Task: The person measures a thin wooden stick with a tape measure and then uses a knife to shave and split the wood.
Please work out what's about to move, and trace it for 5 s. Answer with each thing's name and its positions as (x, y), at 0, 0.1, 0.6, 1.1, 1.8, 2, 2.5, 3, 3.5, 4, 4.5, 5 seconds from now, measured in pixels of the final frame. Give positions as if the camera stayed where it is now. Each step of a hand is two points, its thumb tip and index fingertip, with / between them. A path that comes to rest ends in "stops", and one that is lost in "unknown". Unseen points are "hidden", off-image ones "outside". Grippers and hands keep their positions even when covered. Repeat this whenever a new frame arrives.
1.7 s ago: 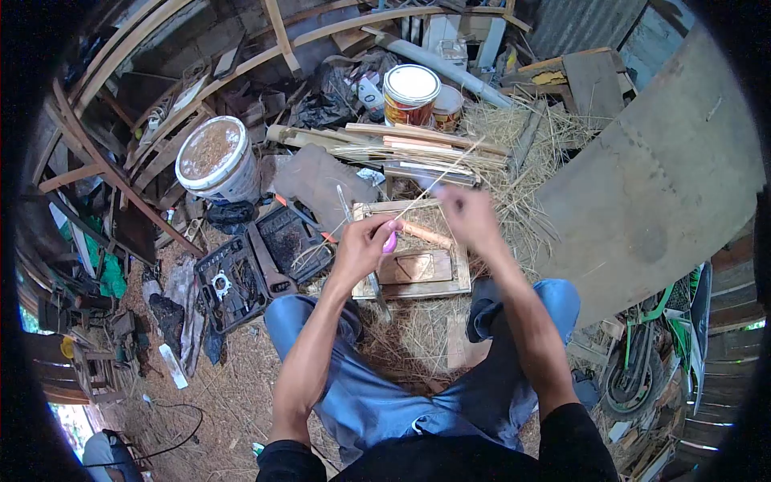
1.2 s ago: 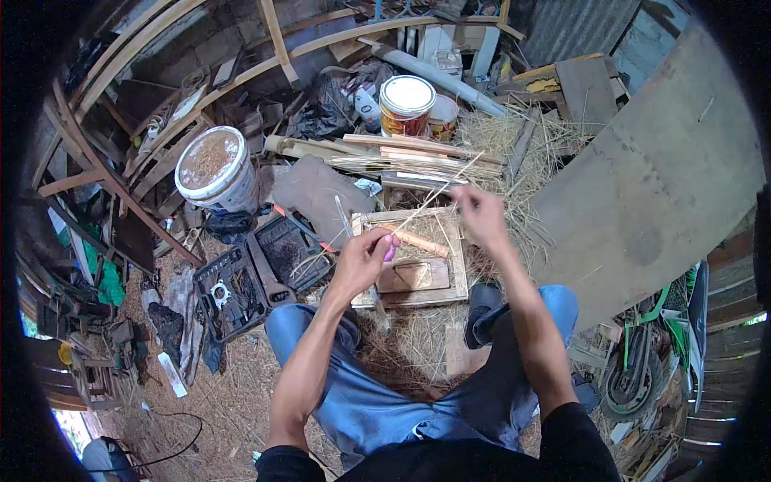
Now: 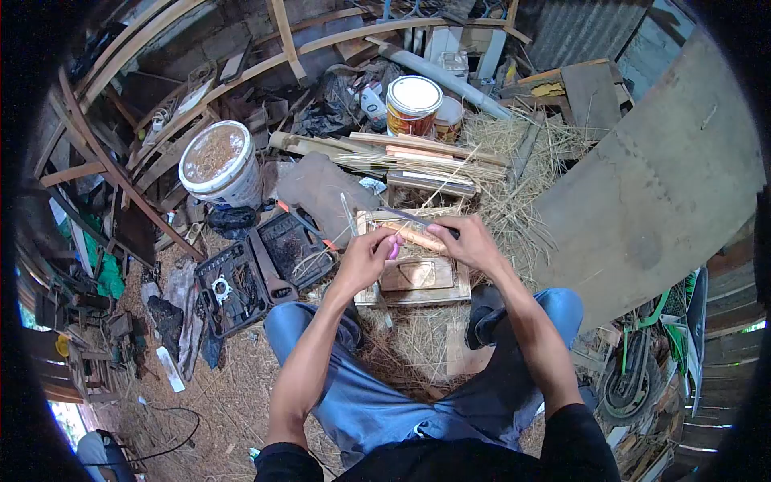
knife with dark handle: (422, 221) (453, 192) (441, 210) (456, 194) (414, 223) (453, 200) (407, 226) (408, 224) (412, 225) (413, 222) (500, 198) (483, 189)
left hand: (392, 235)/(396, 237) (385, 242)/(391, 242) (394, 241)/(400, 251) (394, 245)/(396, 247) (396, 241)/(397, 238) (380, 238)/(379, 235) (400, 236)/(400, 234) (393, 240)/(394, 238) (401, 248)/(403, 246) (398, 248)/(400, 245) (379, 249)/(378, 249) (374, 248)/(378, 244)
right hand: (434, 225)/(435, 221) (471, 193)/(469, 192) (447, 209)/(445, 203) (467, 194)/(460, 198) (425, 230)/(422, 232) (456, 209)/(454, 210) (423, 235)/(423, 233) (417, 236)/(418, 239) (425, 238)/(420, 232) (426, 235)/(425, 229) (495, 186)/(494, 186) (483, 195)/(473, 197)

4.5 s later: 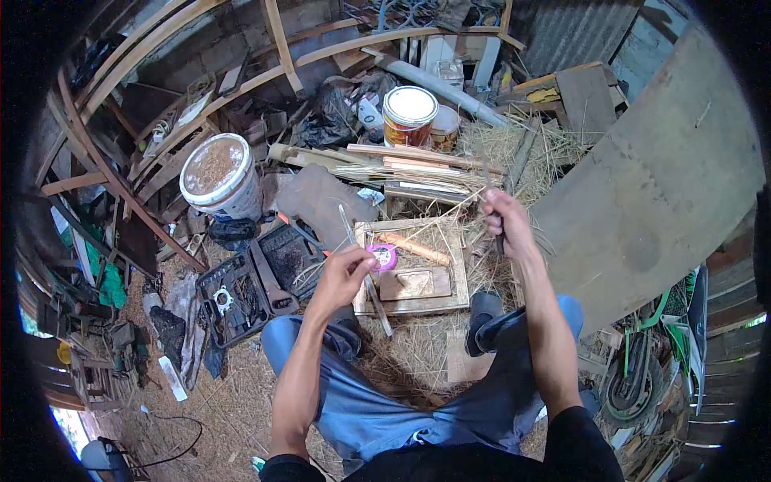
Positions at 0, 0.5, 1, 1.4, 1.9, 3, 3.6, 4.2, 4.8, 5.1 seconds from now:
knife with dark handle: (494, 207) (477, 198) (421, 228) (410, 244) (407, 250) (418, 234) (474, 196) (448, 210) (452, 208) (464, 204)
left hand: (375, 260)/(375, 260) (371, 259)/(375, 255) (410, 261)/(413, 254) (404, 258)/(411, 246) (400, 258)/(411, 248) (402, 253)/(410, 246) (398, 261)/(407, 250) (406, 264)/(413, 250) (400, 259)/(408, 248) (392, 249)/(400, 241)
right hand: (488, 195)/(488, 195) (477, 204)/(467, 206) (428, 239)/(429, 245) (427, 251)/(427, 247) (428, 248)/(427, 243) (433, 239)/(434, 235) (479, 202)/(474, 204) (456, 216)/(461, 224) (459, 215)/(465, 220) (471, 207)/(470, 215)

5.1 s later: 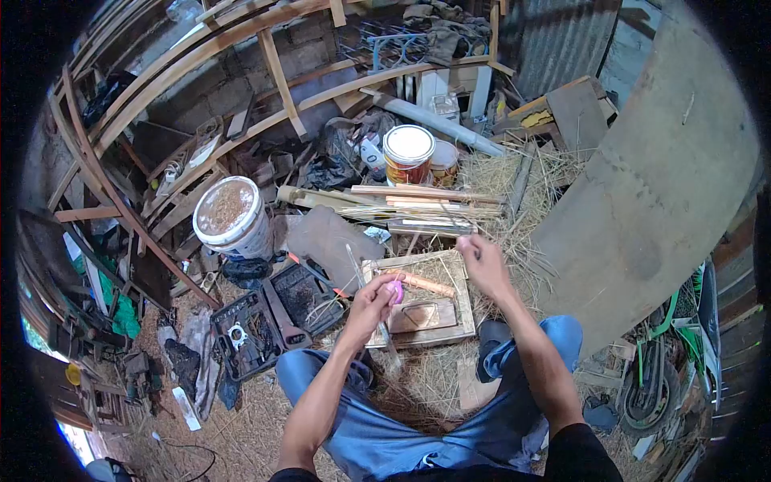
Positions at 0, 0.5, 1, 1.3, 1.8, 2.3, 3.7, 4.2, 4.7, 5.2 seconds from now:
thin wooden stick: (424, 260) (364, 256) (413, 280) (411, 294) (419, 299) (442, 301) (431, 304) stops
knife with dark handle: (459, 237) (411, 274) (445, 281) (413, 286) (419, 308) (439, 308) (445, 313) stops
left hand: (393, 284)/(402, 276) (371, 261)/(372, 259) (397, 275)/(395, 269) (403, 288)/(402, 279) (411, 290)/(411, 286) (430, 292)/(429, 291) (421, 289)/(421, 290) stops
right hand: (465, 240)/(466, 247) (415, 292)/(417, 287) (440, 284)/(441, 276) (422, 311)/(423, 305) (428, 325)/(432, 318) (446, 317)/(453, 304) (444, 331)/(448, 330) (451, 328)/(454, 325) (450, 335)/(451, 331) (444, 326)/(447, 325)

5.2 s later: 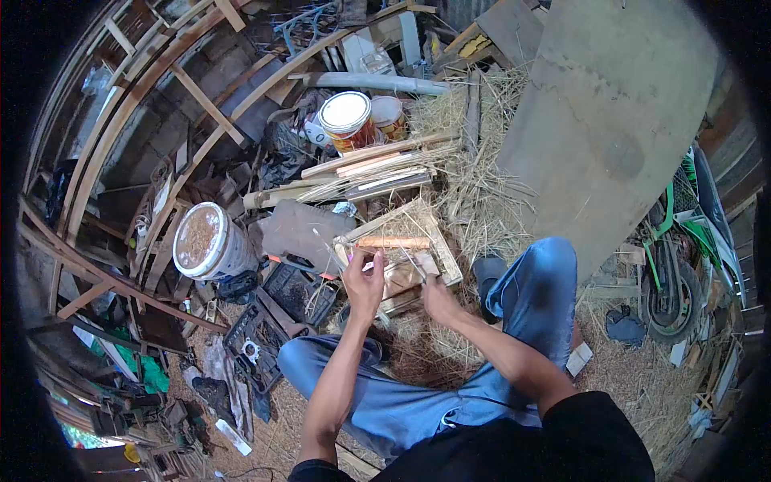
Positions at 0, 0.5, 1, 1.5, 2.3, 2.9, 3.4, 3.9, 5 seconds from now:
right hand: (423, 280)/(428, 278) (438, 284)/(441, 283) (417, 283)/(424, 281) (439, 288)/(441, 284) (439, 277)/(441, 279) (439, 286)/(444, 282) (420, 284)/(426, 281) (429, 281)/(436, 280) (422, 290)/(429, 288)

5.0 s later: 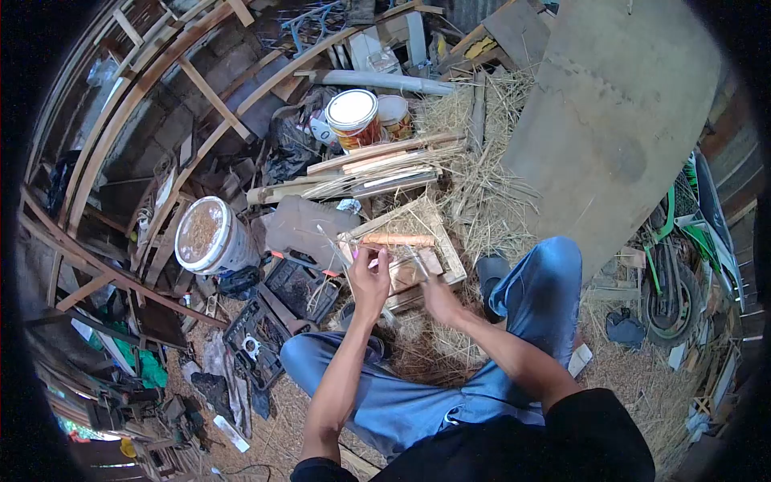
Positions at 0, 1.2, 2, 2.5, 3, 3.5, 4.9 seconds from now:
thin wooden stick: (399, 260) (400, 260) (401, 260) (400, 259) (404, 257) (291, 235) (387, 150)
knife with dark handle: (423, 268) (425, 266) (425, 261) (432, 266) (444, 269) (436, 263) (367, 222)
left hand: (384, 247)/(383, 248) (384, 249)/(383, 247) (386, 249)/(386, 248) (385, 248)/(385, 244) (386, 248)/(387, 248) (320, 231)/(321, 231) (374, 240)/(378, 233)
right hand: (427, 288)/(433, 286) (434, 280)/(435, 278) (431, 274)/(437, 269) (438, 278)/(442, 279) (450, 282)/(452, 281) (434, 270)/(441, 269) (381, 222)/(396, 220)

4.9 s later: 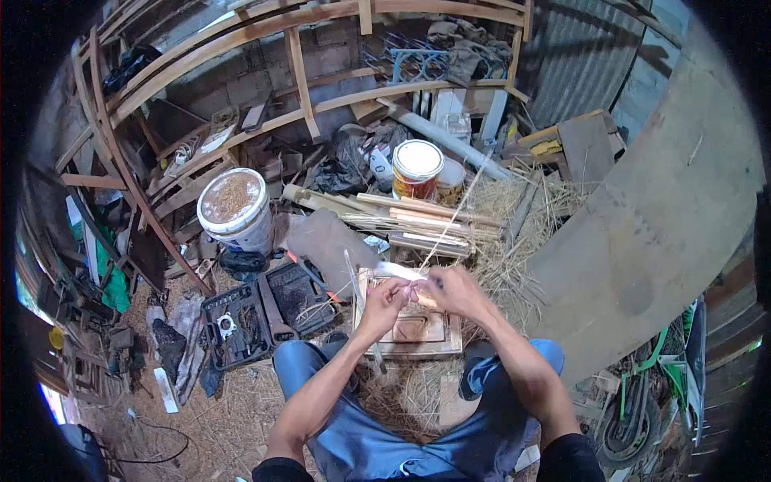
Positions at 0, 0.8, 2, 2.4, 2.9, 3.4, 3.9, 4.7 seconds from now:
thin wooden stick: (453, 219) (464, 232) (456, 251) (383, 230) (371, 247) (435, 313) stops
knife with dark handle: (410, 274) (419, 286) (456, 245) (448, 256) (429, 291) (457, 301) (433, 307) (433, 314)
left hand: (408, 291)/(414, 286) (411, 298)/(416, 292) (399, 299)/(401, 291) (395, 277)/(399, 273) (393, 268)/(394, 264) (431, 304)/(428, 299) stops
right hand: (423, 279)/(434, 282) (424, 286)/(432, 284) (461, 245)/(460, 251) (444, 261)/(444, 267) (426, 309)/(431, 307) (450, 323)/(452, 322) (436, 334)/(443, 318) (435, 338)/(439, 338)

